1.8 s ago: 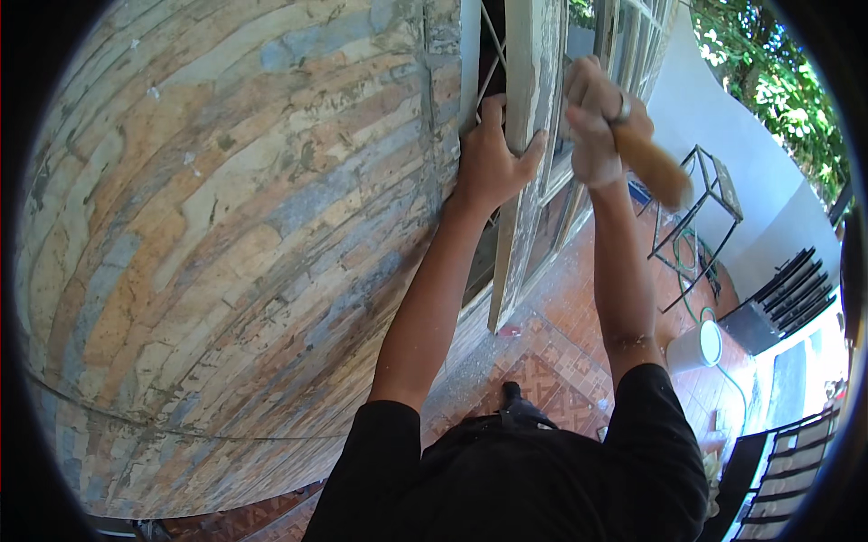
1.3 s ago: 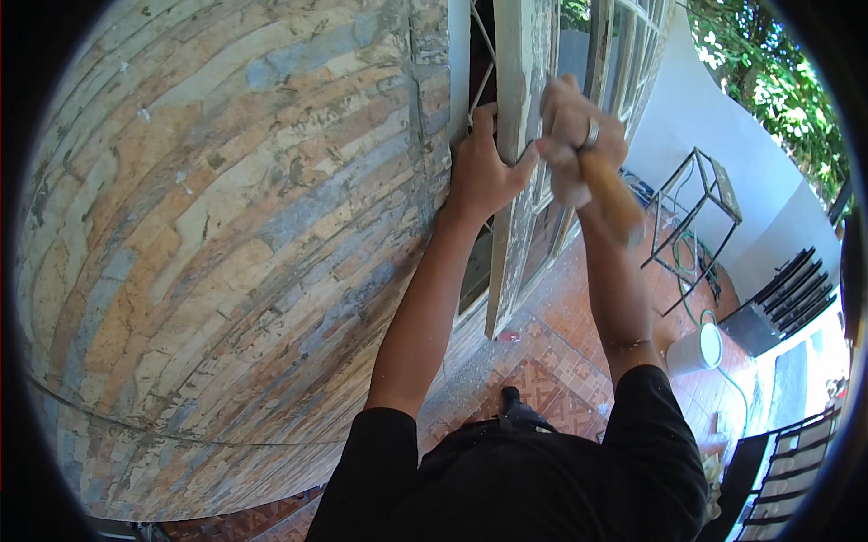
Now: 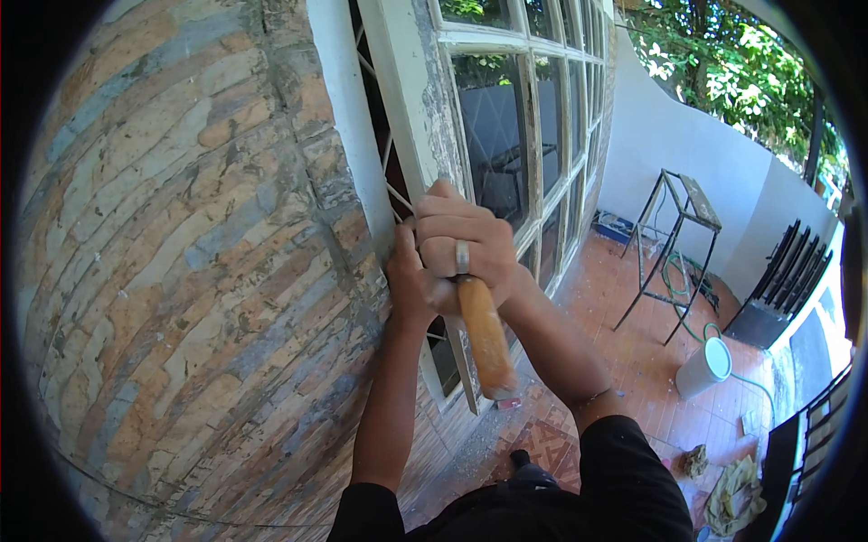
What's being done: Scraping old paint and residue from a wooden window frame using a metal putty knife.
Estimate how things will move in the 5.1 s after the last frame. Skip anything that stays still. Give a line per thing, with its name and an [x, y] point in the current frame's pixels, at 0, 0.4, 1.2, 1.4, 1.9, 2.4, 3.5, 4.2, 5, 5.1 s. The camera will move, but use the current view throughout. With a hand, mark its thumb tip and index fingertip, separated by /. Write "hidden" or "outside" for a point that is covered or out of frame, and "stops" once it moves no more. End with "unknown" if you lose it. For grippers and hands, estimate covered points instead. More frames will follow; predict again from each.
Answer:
wooden-handled metal putty knife: [473, 294] [488, 269] [481, 278] [517, 284] [542, 248] [483, 280] [516, 233] [521, 244] [521, 273] [505, 249]
wooden window sash with peeling white paint: [434, 146] [437, 149] [436, 158] [441, 176] [448, 186] [454, 161] stops
left hand: [462, 253]/[422, 222] [468, 252]/[423, 216] [470, 248]/[427, 213] [466, 247]/[427, 216] [469, 241]/[433, 213] [475, 252]/[433, 213] [496, 267]/[439, 214] [496, 263]/[436, 206] stops
right hand: [419, 272]/[450, 259] [436, 271]/[462, 258] [436, 261]/[471, 248] [451, 262]/[484, 251] [464, 244]/[494, 239] [434, 264]/[462, 261] [456, 234]/[483, 234] [461, 245]/[497, 239] [453, 252]/[493, 252] [451, 236]/[481, 230]

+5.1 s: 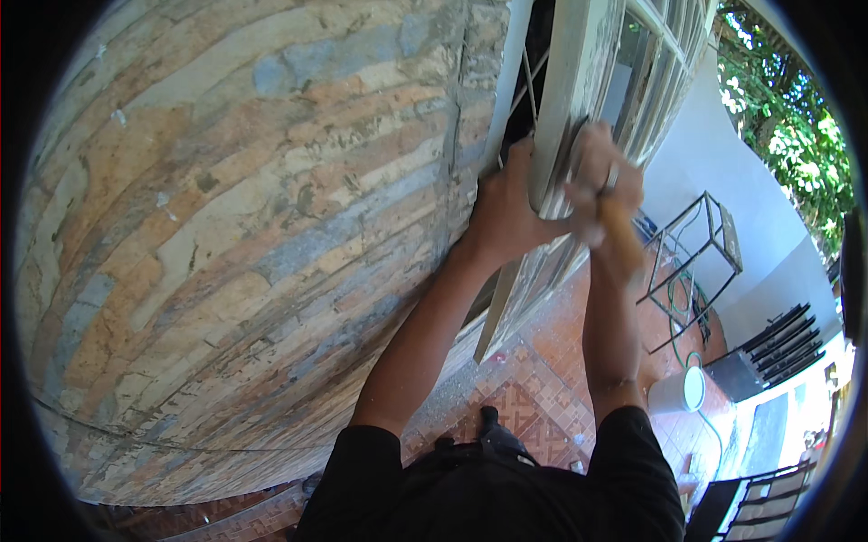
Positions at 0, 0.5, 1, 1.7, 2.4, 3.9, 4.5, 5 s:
wooden-handled metal putty knife: [610, 210] [635, 255] [636, 260] [603, 211] [660, 285] [602, 278] [599, 254] [587, 294]
wooden window sash with peeling white paint: [570, 106] [562, 120] [572, 115] [572, 112] [570, 125] [577, 138] stops
left hand: [579, 218]/[539, 139] [569, 224]/[535, 140] [575, 220]/[537, 136] [587, 231]/[542, 137] [573, 235]/[541, 141] [539, 197]/[532, 146] [539, 204]/[540, 140] [534, 205]/[537, 138]
right hand: [561, 175]/[590, 181] [578, 225]/[609, 231] [586, 226]/[615, 231] [565, 192]/[592, 205] [614, 246]/[628, 253] [560, 231]/[587, 249] [567, 232]/[588, 244] [545, 276]/[567, 274]

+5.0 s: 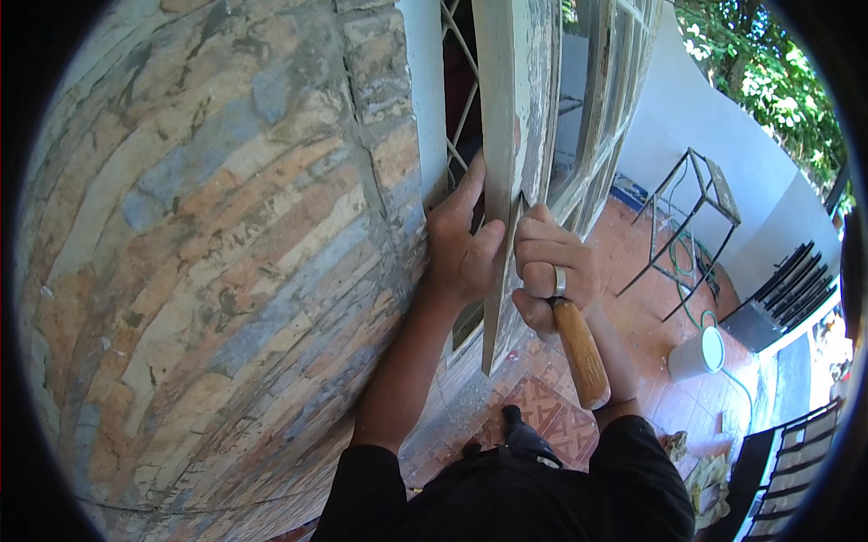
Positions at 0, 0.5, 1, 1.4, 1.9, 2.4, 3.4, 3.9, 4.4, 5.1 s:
wooden-handled metal putty knife: [566, 313] [557, 324] [567, 347] [566, 283] [556, 297] [552, 309] [567, 317] [577, 350] [580, 342] [562, 335]
wooden window sash with peeling white paint: [521, 133] [515, 135] [512, 139] [529, 137] [526, 136] [522, 137] [516, 141] [504, 149] [512, 134] [509, 119]
left hand: [491, 224]/[482, 146] [491, 224]/[481, 148] [488, 224]/[475, 148] [489, 222]/[479, 145] [493, 227]/[482, 145] [495, 225]/[481, 144] [495, 228]/[479, 146] [489, 227]/[473, 149] [490, 232]/[479, 151] [482, 232]/[466, 153]
right hand: [516, 301]/[539, 297] [508, 286]/[538, 285] [508, 291]/[533, 292] [521, 278]/[550, 276] [519, 273]/[544, 273] [519, 282]/[546, 285] [513, 280]/[542, 287] [520, 305]/[536, 293] [518, 306]/[547, 302] [511, 322]/[530, 313]

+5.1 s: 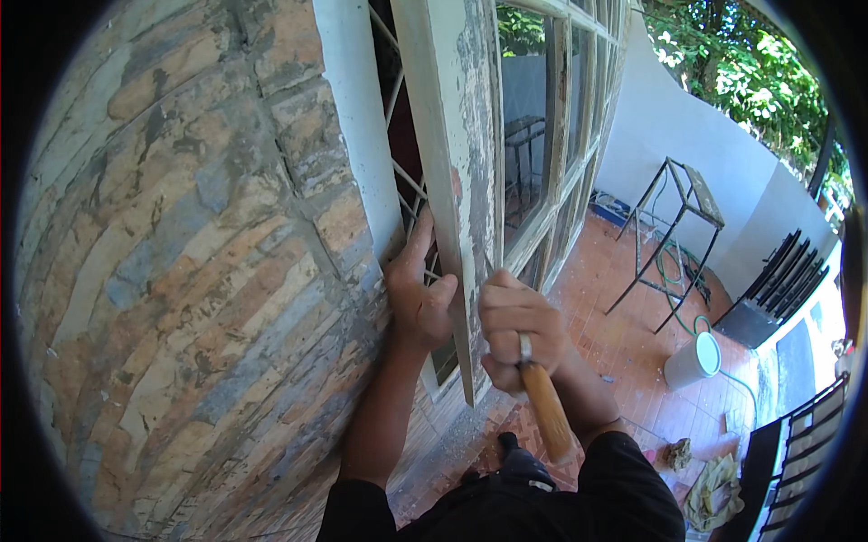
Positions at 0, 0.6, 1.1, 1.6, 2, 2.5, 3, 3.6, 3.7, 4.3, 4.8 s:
wooden-handled metal putty knife: [533, 374] [530, 376] [528, 376] [536, 384] [537, 371] [538, 375] [545, 377] [517, 363] [537, 353] [523, 380] [523, 374]
wooden window sash with peeling white paint: [471, 160] [472, 170] [478, 172] [470, 174] stops

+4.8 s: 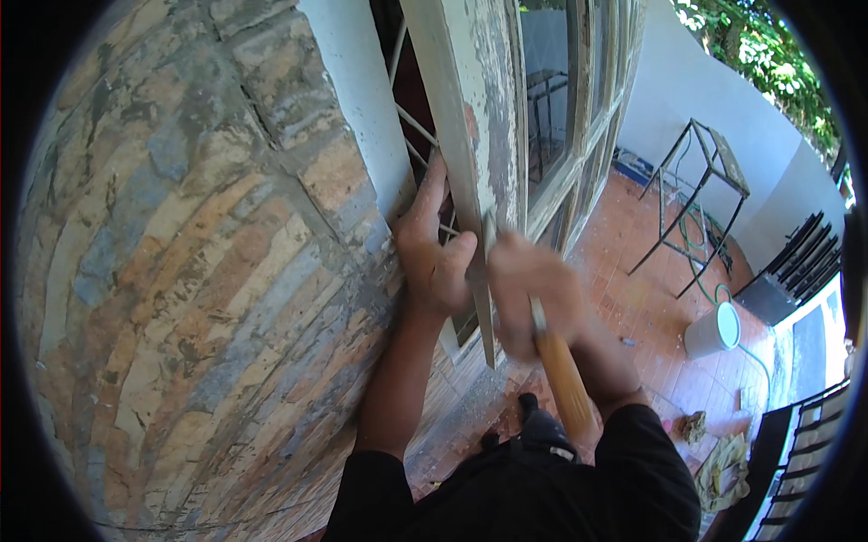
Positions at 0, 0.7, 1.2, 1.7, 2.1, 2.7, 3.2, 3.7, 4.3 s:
wooden-handled metal putty knife: [548, 343] [559, 357] [550, 334] [546, 331] [559, 357] [537, 334] [540, 303] [570, 344] [557, 332]
wooden window sash with peeling white paint: [488, 123] [489, 121] [493, 124] [485, 128] [482, 123] [482, 124] [483, 126] [480, 126] [452, 154]
left hand: [462, 232]/[441, 139] [463, 235]/[440, 140] [462, 230]/[440, 144] [465, 243]/[437, 144] [464, 235]/[434, 146] [463, 234]/[438, 141] [465, 234]/[435, 142] [458, 229]/[434, 142] [473, 235]/[423, 193]
right hand: [499, 319]/[517, 311] [500, 341]/[522, 324] [501, 334]/[515, 317] [501, 329]/[524, 324] [505, 326]/[524, 324] [497, 327]/[514, 314] [503, 329]/[508, 307] [526, 335]/[547, 338] [554, 314]/[548, 324]

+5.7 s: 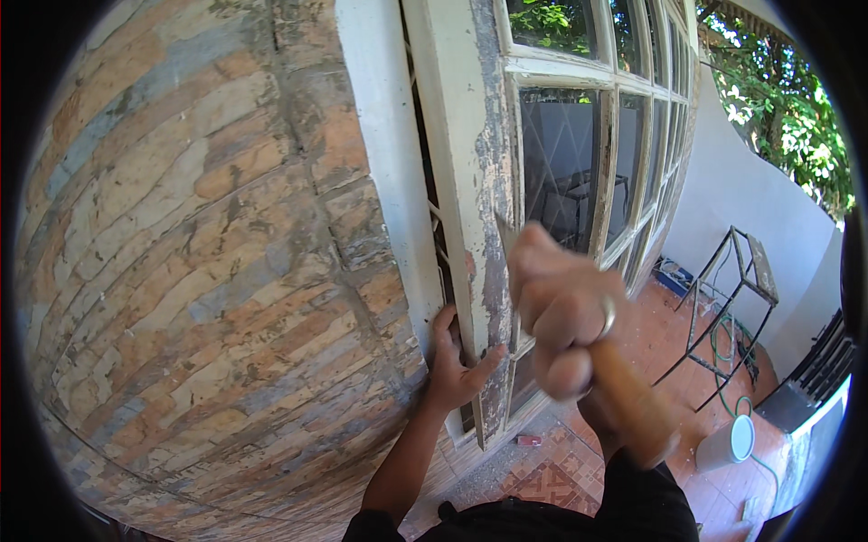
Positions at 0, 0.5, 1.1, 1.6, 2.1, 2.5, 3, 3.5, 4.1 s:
wooden-handled metal putty knife: [604, 356] [575, 284] [567, 340] [624, 348] [587, 320] [592, 303] [615, 319] [631, 317] [621, 308]
wooden window sash with peeling white paint: [486, 251] [511, 233] [525, 238] [532, 239] [532, 240] [520, 249] [528, 244] [531, 242] [536, 240]
left hand: [500, 350]/[458, 301] [512, 344]/[478, 296] [519, 353]/[493, 296] stops
right hand: [532, 361]/[547, 339] [511, 251]/[541, 264] [493, 238]/[518, 240] [527, 223]/[527, 228] [494, 252]/[537, 253] [497, 251]/[545, 262] [512, 231]/[552, 243] [524, 227]/[574, 246] [556, 241]/[594, 270]

